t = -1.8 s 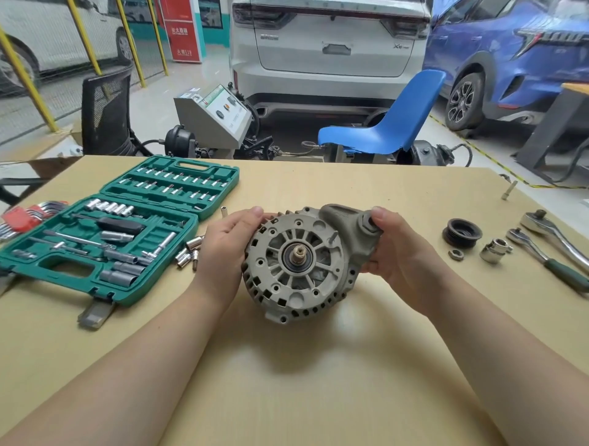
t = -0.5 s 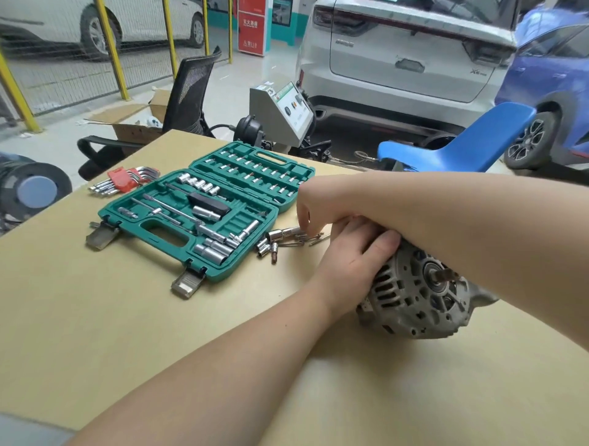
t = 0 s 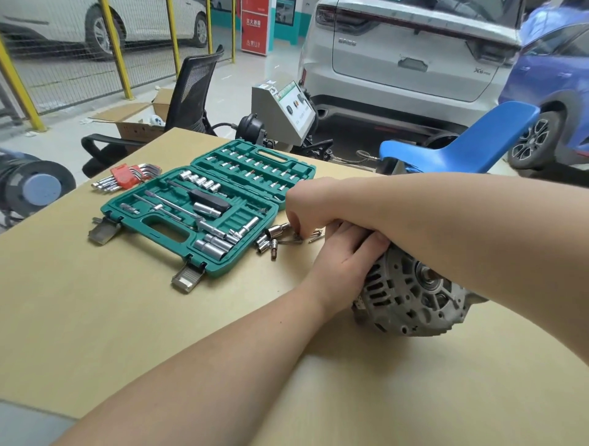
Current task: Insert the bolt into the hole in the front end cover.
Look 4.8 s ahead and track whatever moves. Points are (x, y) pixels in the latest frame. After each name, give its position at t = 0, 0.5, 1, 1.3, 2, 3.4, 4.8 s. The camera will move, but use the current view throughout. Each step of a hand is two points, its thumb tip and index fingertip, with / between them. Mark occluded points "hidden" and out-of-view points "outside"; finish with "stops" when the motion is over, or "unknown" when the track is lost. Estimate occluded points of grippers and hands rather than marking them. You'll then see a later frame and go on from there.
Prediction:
generator body with copper windings: hidden (372, 286) (376, 279) (376, 277) (367, 281) (360, 303) (367, 308)
gray slotted front end cover: hidden (421, 279) (396, 279) (395, 277) (420, 275) (413, 295) (418, 287)
long thin bolt: hidden (338, 178) (442, 225) (440, 223) (404, 221) (393, 260) (403, 259)

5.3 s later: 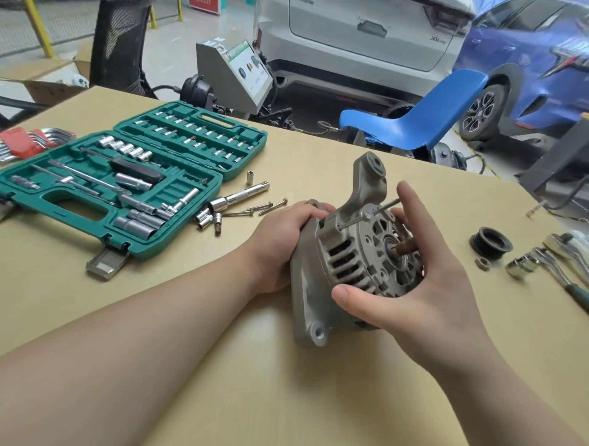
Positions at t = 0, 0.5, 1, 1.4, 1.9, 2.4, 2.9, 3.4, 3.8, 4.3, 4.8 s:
generator body with copper windings: (318, 280) (345, 270) (345, 268) (345, 269) (340, 269) (339, 270) (330, 273) (325, 275) (319, 278) (317, 279) (315, 281)
gray slotted front end cover: (370, 253) (513, 170) (431, 208) (411, 222) (400, 227) (396, 230) (396, 229) (388, 241) (379, 251) (372, 257) (360, 255)
long thin bolt: (352, 222) (357, 212) (365, 198) (353, 219) (344, 224) (342, 222) (342, 221) (336, 225) (330, 235) (343, 230) (347, 223)
left hand: (322, 220)/(331, 231) (320, 223)/(333, 215) (323, 222)/(336, 219) (322, 220)/(333, 215) (322, 221)/(333, 216) (322, 219)/(336, 213) (324, 217)/(338, 210) (324, 218)/(337, 213) (324, 219)/(339, 211) (322, 222)/(339, 218) (337, 203)/(339, 209)
right hand: (339, 307)/(399, 186) (469, 216)/(565, 127) (395, 256)/(482, 132) (410, 246)/(426, 186) (382, 250)/(382, 193) (378, 272)/(377, 193) (362, 272)/(376, 199) (354, 278)/(369, 209) (350, 288)/(361, 219) (344, 296)/(360, 221) (332, 289)/(355, 207)

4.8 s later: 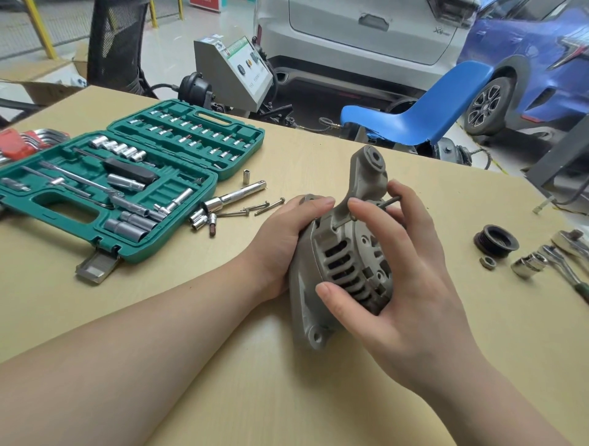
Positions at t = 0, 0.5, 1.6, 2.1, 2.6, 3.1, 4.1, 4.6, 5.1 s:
generator body with copper windings: (311, 283) (309, 284) (320, 286) (314, 296) (315, 296) (319, 295) (328, 289) (326, 288) (319, 292)
gray slotted front end cover: (354, 257) (353, 262) (360, 264) (354, 271) (357, 273) (357, 272) (381, 270) (379, 259) (371, 273)
small chrome socket: (246, 177) (246, 177) (246, 177) (246, 177) (246, 177) (246, 177) (244, 179) (269, 172) (346, 152)
left hand: (333, 202)/(336, 208) (331, 204)/(329, 212) (339, 174)/(361, 168) (331, 192)/(349, 156) (339, 193)/(350, 155) (353, 202)/(352, 150) (357, 220)/(352, 203) (353, 224)/(339, 196) (358, 213)/(350, 188)
right hand: (326, 293)/(349, 207) (328, 301)/(345, 217) (361, 211)/(349, 206) (336, 236)/(346, 221) (333, 227)/(350, 227) (352, 221)/(347, 214) (239, 175)/(248, 152) (237, 132)/(244, 139) (341, 175)/(339, 152)

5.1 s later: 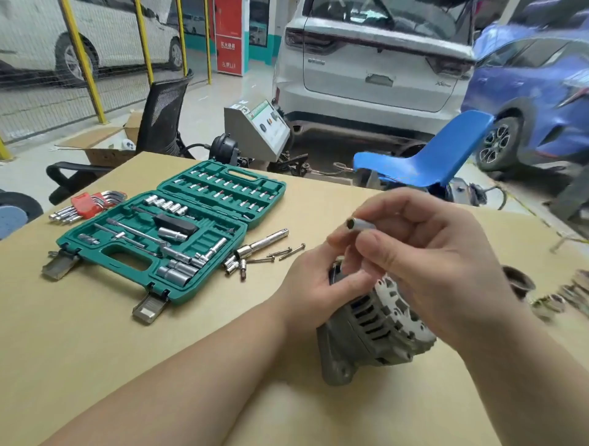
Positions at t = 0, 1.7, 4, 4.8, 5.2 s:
small chrome socket: (360, 224) (355, 210) hidden (251, 241) (251, 241)
small chrome socket: (232, 268) (232, 268) hidden (269, 204) (289, 215)
left hand: (373, 261)/(366, 238) (357, 248)/(364, 213) (366, 264)/(370, 261) (373, 256)/(371, 258) (373, 256)/(374, 250)
right hand: (357, 240)/(355, 222) (357, 206)/(355, 205) unknown

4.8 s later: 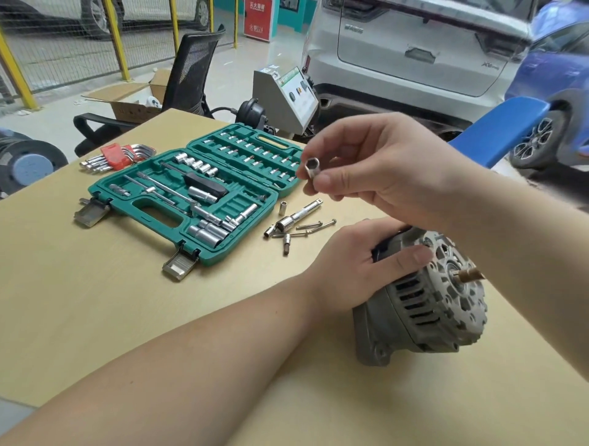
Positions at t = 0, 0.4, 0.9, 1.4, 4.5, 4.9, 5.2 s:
gray slotted front end cover: (440, 290) (442, 290) (440, 288) (439, 290) (441, 285) (437, 289) (424, 291)
small chrome socket: (313, 169) (338, 183) (450, 239) (434, 238) (280, 204) stops
small chrome socket: (270, 232) (270, 232) (270, 232) (270, 232) (332, 112) (467, 190) (430, 239)
left hand: (427, 236)/(417, 239) (426, 236)/(422, 231) (418, 242)/(421, 228) (408, 239)/(419, 221) (409, 235)/(418, 227) (409, 240)/(419, 221) (412, 239)/(411, 223)
right hand: (316, 197)/(306, 173) (342, 202)/(330, 175) (455, 247)/(452, 227) (445, 242)/(440, 224) (327, 129)/(327, 121) (465, 193)/(467, 175) (447, 248)/(459, 229)

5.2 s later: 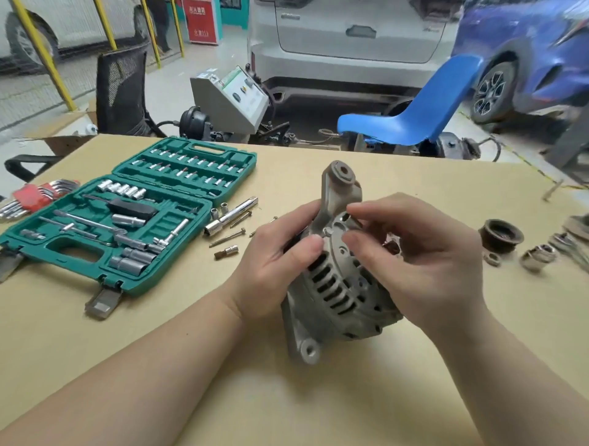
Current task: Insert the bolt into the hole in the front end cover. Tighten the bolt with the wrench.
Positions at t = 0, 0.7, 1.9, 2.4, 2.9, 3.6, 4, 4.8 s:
generator body with copper windings: (306, 308) (304, 310) (317, 321) (317, 322) (314, 319) (320, 322) (323, 323) (312, 324)
gray slotted front end cover: (352, 276) (350, 278) (354, 286) (348, 294) (365, 269) (372, 269) (375, 270) (367, 272)
small chrome socket: (348, 222) (341, 224) hidden hidden (330, 217) (331, 220) (332, 222) (337, 221)
green-handled ratchet wrench: (571, 252) (571, 252) (571, 252) (571, 252) (571, 252) (575, 260) (549, 190) (407, 227)
left hand: (325, 227)/(334, 208) (319, 226)/(335, 206) (329, 236)/(343, 210) (317, 230)/(314, 202) (324, 237)/(328, 208) (338, 232)/(345, 215) (338, 230)/(333, 209) (324, 221)/(327, 215)
right hand: (348, 231)/(353, 210) (351, 223)/(337, 207) (335, 224)/(334, 221) (330, 204)/(344, 224) (385, 187)/(389, 209) (578, 254)/(576, 260) (566, 139)/(529, 152) (351, 193)/(360, 226)

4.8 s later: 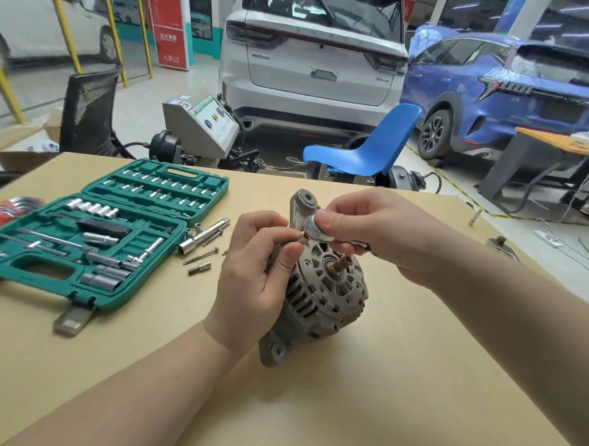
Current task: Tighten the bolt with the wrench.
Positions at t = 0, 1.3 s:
green-handled ratchet wrench: (354, 242) (321, 231)
right hand: (313, 215)/(320, 242) (302, 247)/(305, 235)

